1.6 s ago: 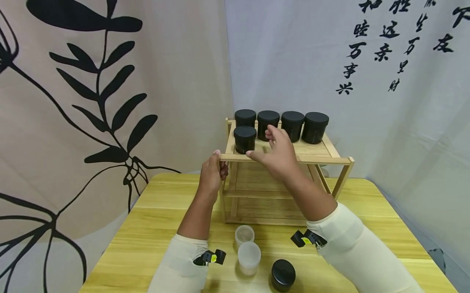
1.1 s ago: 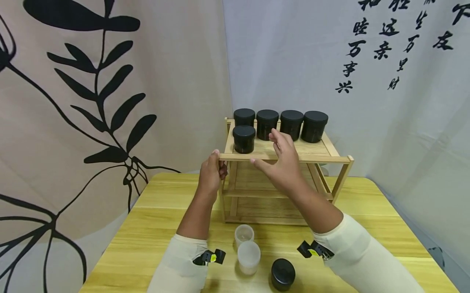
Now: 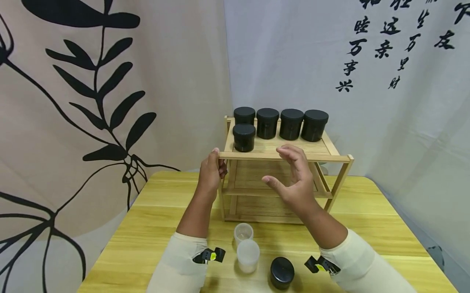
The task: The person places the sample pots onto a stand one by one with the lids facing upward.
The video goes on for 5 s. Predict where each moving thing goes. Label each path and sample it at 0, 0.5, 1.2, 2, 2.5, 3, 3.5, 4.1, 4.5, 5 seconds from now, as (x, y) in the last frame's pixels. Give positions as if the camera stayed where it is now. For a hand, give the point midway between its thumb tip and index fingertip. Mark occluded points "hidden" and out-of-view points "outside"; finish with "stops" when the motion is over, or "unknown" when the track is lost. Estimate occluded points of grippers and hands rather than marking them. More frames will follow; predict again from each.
right hand: (267, 164) (270, 179) (267, 200) (267, 234) (269, 239) (271, 249) (276, 258) (280, 265) (281, 268) (281, 269)

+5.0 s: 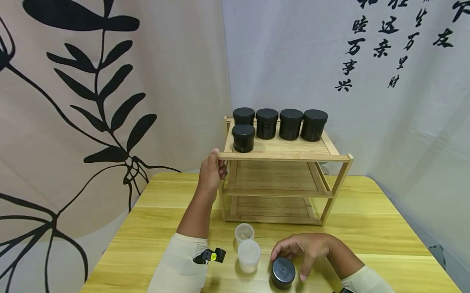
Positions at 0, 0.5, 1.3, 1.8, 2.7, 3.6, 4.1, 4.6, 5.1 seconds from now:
black lidded sample pot: (283, 273) (283, 273) (282, 270) (283, 266) (284, 259) (284, 244) (283, 234) (281, 219) (283, 211)
right hand: (282, 269) (281, 270) (279, 268) (279, 263) (279, 256) (280, 240) (278, 231) (277, 217) (279, 209)

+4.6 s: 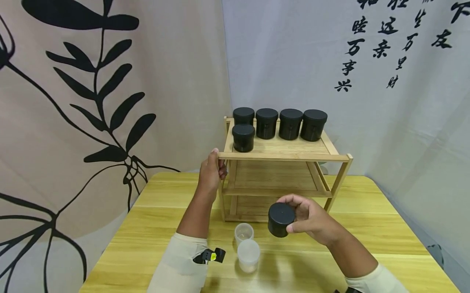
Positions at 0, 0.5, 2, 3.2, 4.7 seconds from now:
black lidded sample pot: (281, 219) (283, 211) (282, 195) (275, 157) (268, 136)
right hand: (277, 217) (279, 209) (278, 191) (273, 151) (267, 131)

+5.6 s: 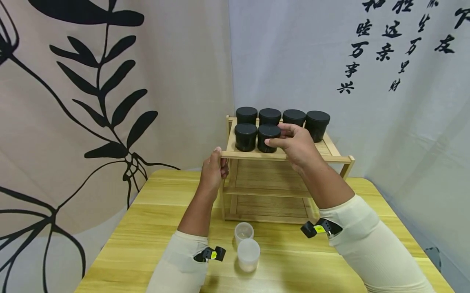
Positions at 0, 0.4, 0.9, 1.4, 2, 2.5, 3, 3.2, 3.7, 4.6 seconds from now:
right hand: (269, 133) (275, 138) (278, 136) (280, 143) (280, 157) (272, 181) (257, 212) (257, 213) (254, 226) (250, 244)

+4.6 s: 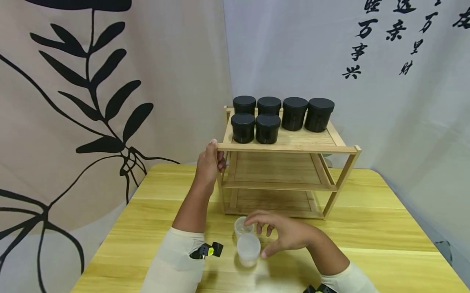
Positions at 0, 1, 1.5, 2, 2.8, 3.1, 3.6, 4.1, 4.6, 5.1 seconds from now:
translucent white lidded sample pot: (248, 249) (250, 251) (253, 253) (264, 247) (268, 241) (269, 239) (269, 233) (272, 228) (280, 217) (281, 208)
right hand: (249, 240) (248, 247) (250, 249) (260, 241) (263, 234) (263, 233) (262, 227) (265, 220) (273, 207) (278, 198)

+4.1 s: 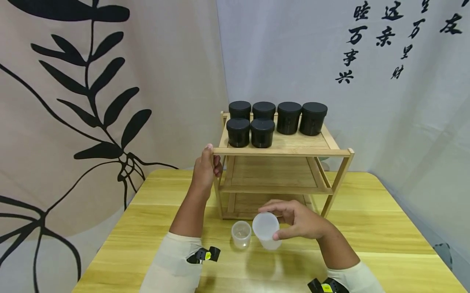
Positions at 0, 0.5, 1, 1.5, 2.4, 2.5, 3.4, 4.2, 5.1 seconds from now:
translucent white lidded sample pot: (267, 230) (274, 219) (276, 211) (283, 197) (294, 171) (295, 169) (299, 135) (294, 128) (291, 130)
right hand: (261, 223) (269, 210) (274, 201) (281, 188) (295, 161) (295, 160) (298, 126) (293, 117) (291, 119)

